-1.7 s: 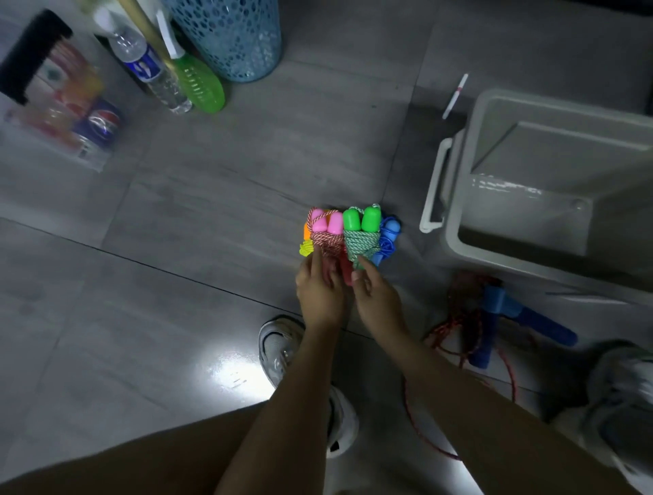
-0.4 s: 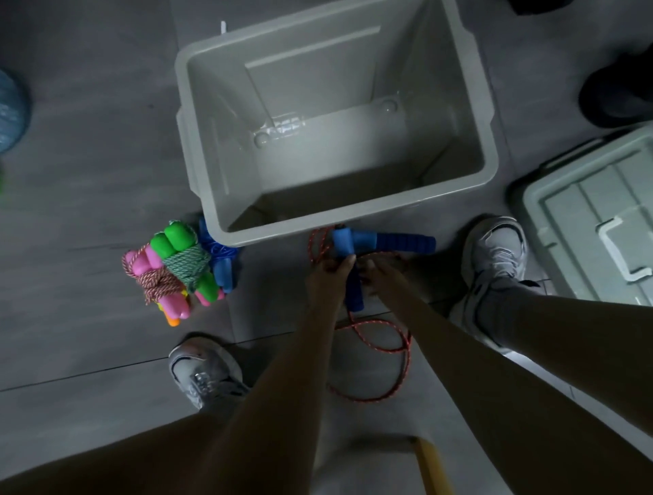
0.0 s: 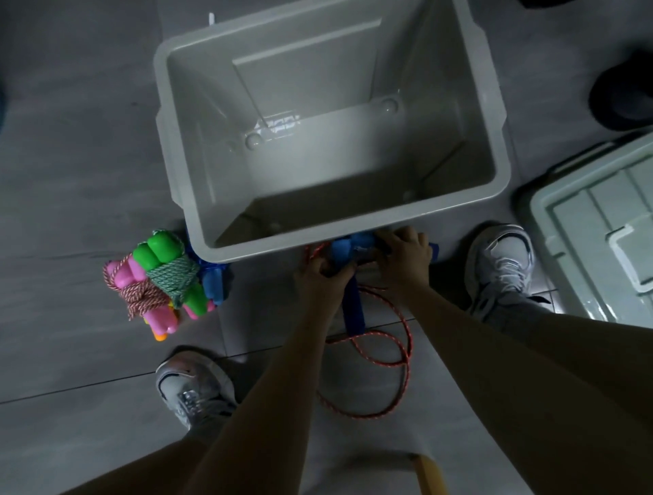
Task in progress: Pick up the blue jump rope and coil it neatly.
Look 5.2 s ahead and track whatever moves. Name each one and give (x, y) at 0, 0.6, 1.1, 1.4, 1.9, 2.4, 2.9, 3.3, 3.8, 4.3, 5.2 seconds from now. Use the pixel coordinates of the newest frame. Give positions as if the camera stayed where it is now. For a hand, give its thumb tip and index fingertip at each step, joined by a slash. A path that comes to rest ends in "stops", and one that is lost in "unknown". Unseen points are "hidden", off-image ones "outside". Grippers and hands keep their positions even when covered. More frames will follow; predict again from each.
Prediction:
blue-handled jump rope with red cord: (354, 291) (352, 323) (354, 397) outside hidden outside (324, 415) outside hidden hidden hidden
left hand: (358, 262)/(341, 260) (332, 285)/(324, 287) (242, 317)/(267, 354) unknown
right hand: (377, 247)/(378, 227) (383, 275)/(375, 274) (440, 318)/(421, 324) (447, 426)/(441, 404) unknown

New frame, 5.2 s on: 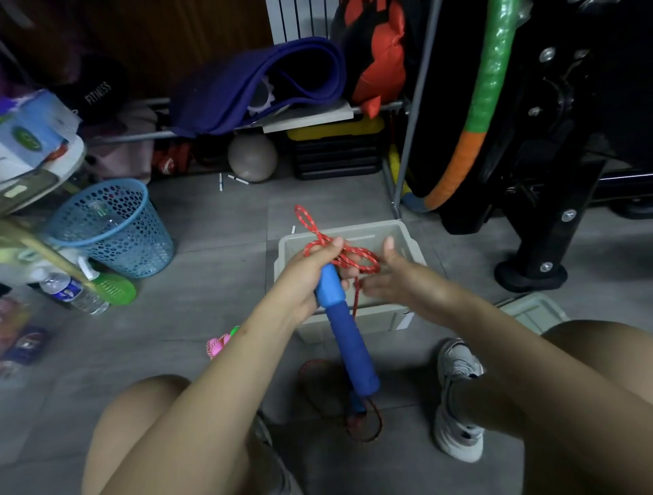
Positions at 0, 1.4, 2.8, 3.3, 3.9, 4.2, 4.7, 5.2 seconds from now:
blue-handled jump rope with red cord: (339, 306) (289, 282) (348, 292) (299, 273) (320, 283) (351, 299) (325, 284) (285, 284)
left hand: (341, 240)/(349, 247) (326, 253)/(317, 241) (372, 278)/(371, 273) (277, 214)/(287, 230) (338, 262)/(341, 255) (375, 291)/(371, 294) (328, 226)/(342, 239) (304, 245)/(304, 253)
right hand: (376, 238)/(355, 263) (385, 250)/(389, 268) (373, 227)/(362, 233) (377, 238)/(350, 270) (381, 242)/(374, 257) (377, 224)/(361, 228) (357, 270)/(343, 273) (386, 274)/(389, 291)

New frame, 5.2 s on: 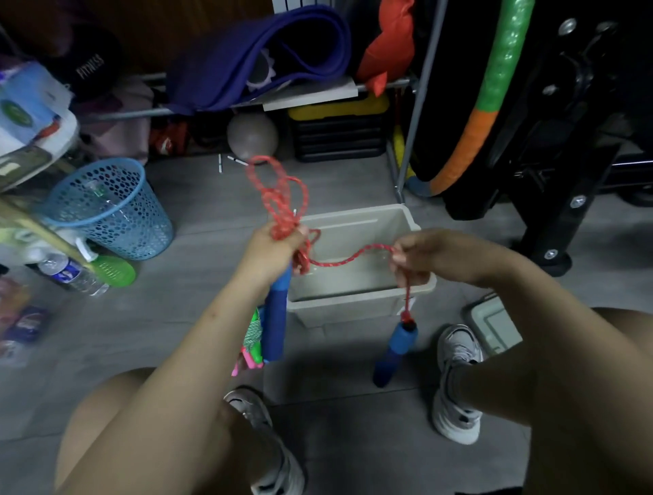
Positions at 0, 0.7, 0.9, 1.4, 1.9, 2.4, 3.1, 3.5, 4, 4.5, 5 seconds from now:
blue-handled jump rope with red cord: (286, 267) (340, 276) (335, 277) (333, 281) (355, 297) (371, 303) (380, 285) (381, 294) (374, 284) (349, 262) (339, 252)
left hand: (306, 227)/(305, 235) (353, 231)/(351, 244) (344, 224)/(344, 237) (341, 229)/(339, 242) (353, 266)/(354, 250) (361, 233)/(359, 238) (379, 258)/(394, 276) (383, 314)/(396, 299) (397, 289)/(394, 296) (369, 266)/(376, 278) (355, 247)/(367, 258)
right hand: (390, 258)/(393, 275) (375, 237)/(377, 242) (364, 288)/(372, 270) (349, 305)/(344, 277) (366, 259)/(358, 267) (356, 270)/(352, 263) (381, 235)/(371, 242) (381, 233)/(370, 236) (384, 218)/(370, 239) (399, 208)/(357, 220) (382, 222)/(379, 208)

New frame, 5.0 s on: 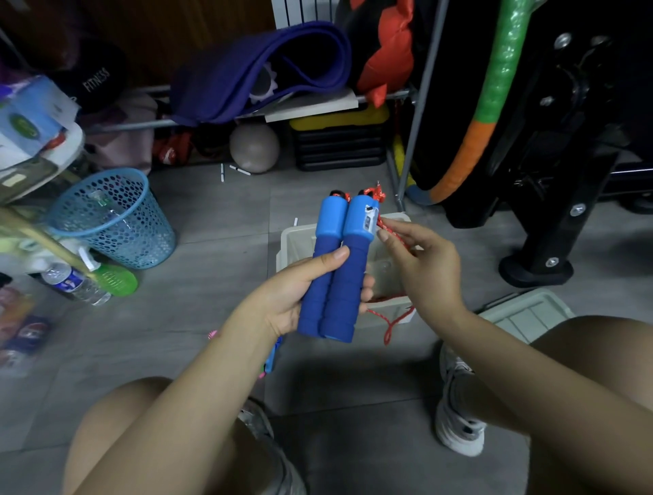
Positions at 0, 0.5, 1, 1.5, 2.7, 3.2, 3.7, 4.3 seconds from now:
right hand: (383, 233)/(380, 219) (398, 224)/(400, 225) (392, 222)/(388, 227) (390, 223)/(382, 219) (393, 221)/(391, 236) (385, 231)/(382, 218) (393, 230)/(383, 228) (380, 232)/(384, 236)

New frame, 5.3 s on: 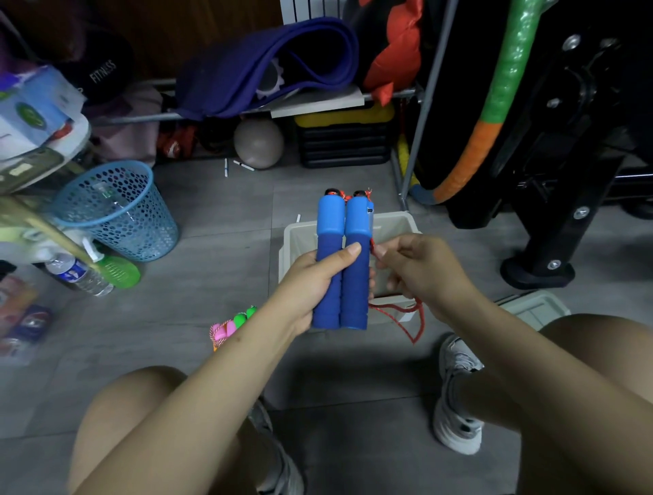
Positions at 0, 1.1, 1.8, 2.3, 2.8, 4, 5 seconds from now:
blue-handled jump rope with red cord: (343, 259) (329, 252) (340, 280) (330, 261) (297, 232) (359, 334) (328, 303)
left hand: (360, 249)/(365, 257) (346, 237)/(358, 236) (365, 296)/(366, 282) (350, 279)/(343, 269) (321, 243)/(316, 234) (362, 360)/(355, 356) (336, 334)/(340, 320)
right hand: (377, 246)/(376, 258) (355, 252)/(361, 261) (350, 254)/(359, 250) (367, 249)/(373, 236) (371, 250)/(359, 265) (375, 309)/(372, 298) (363, 233)/(341, 273)

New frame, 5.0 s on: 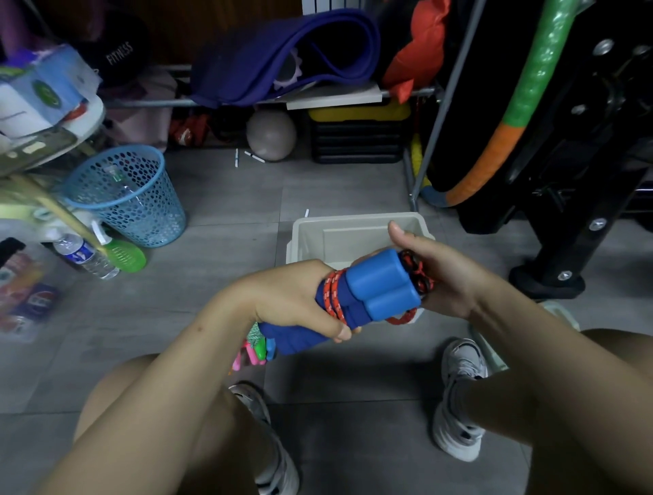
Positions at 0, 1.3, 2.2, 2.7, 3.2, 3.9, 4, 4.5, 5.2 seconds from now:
blue-handled jump rope with red cord: (342, 301) (340, 257) (336, 251) (345, 250) (351, 274) (370, 310) (370, 310) (364, 328) (348, 341)
left hand: (347, 333)/(353, 319) (361, 247)/(367, 249) (356, 246)/(358, 239) (360, 256)/(352, 233) (374, 293)/(355, 266) (396, 297)/(397, 286) (393, 302)/(394, 287) (378, 336)/(367, 316) (363, 351)/(357, 332)
right hand: (384, 232)/(356, 271) (359, 253)/(358, 274) (368, 259)/(364, 259) (380, 243)/(396, 266) (372, 264)/(382, 292) (364, 243)/(375, 271) (364, 259)/(385, 266) (364, 278)/(391, 287) (388, 317)/(371, 305)

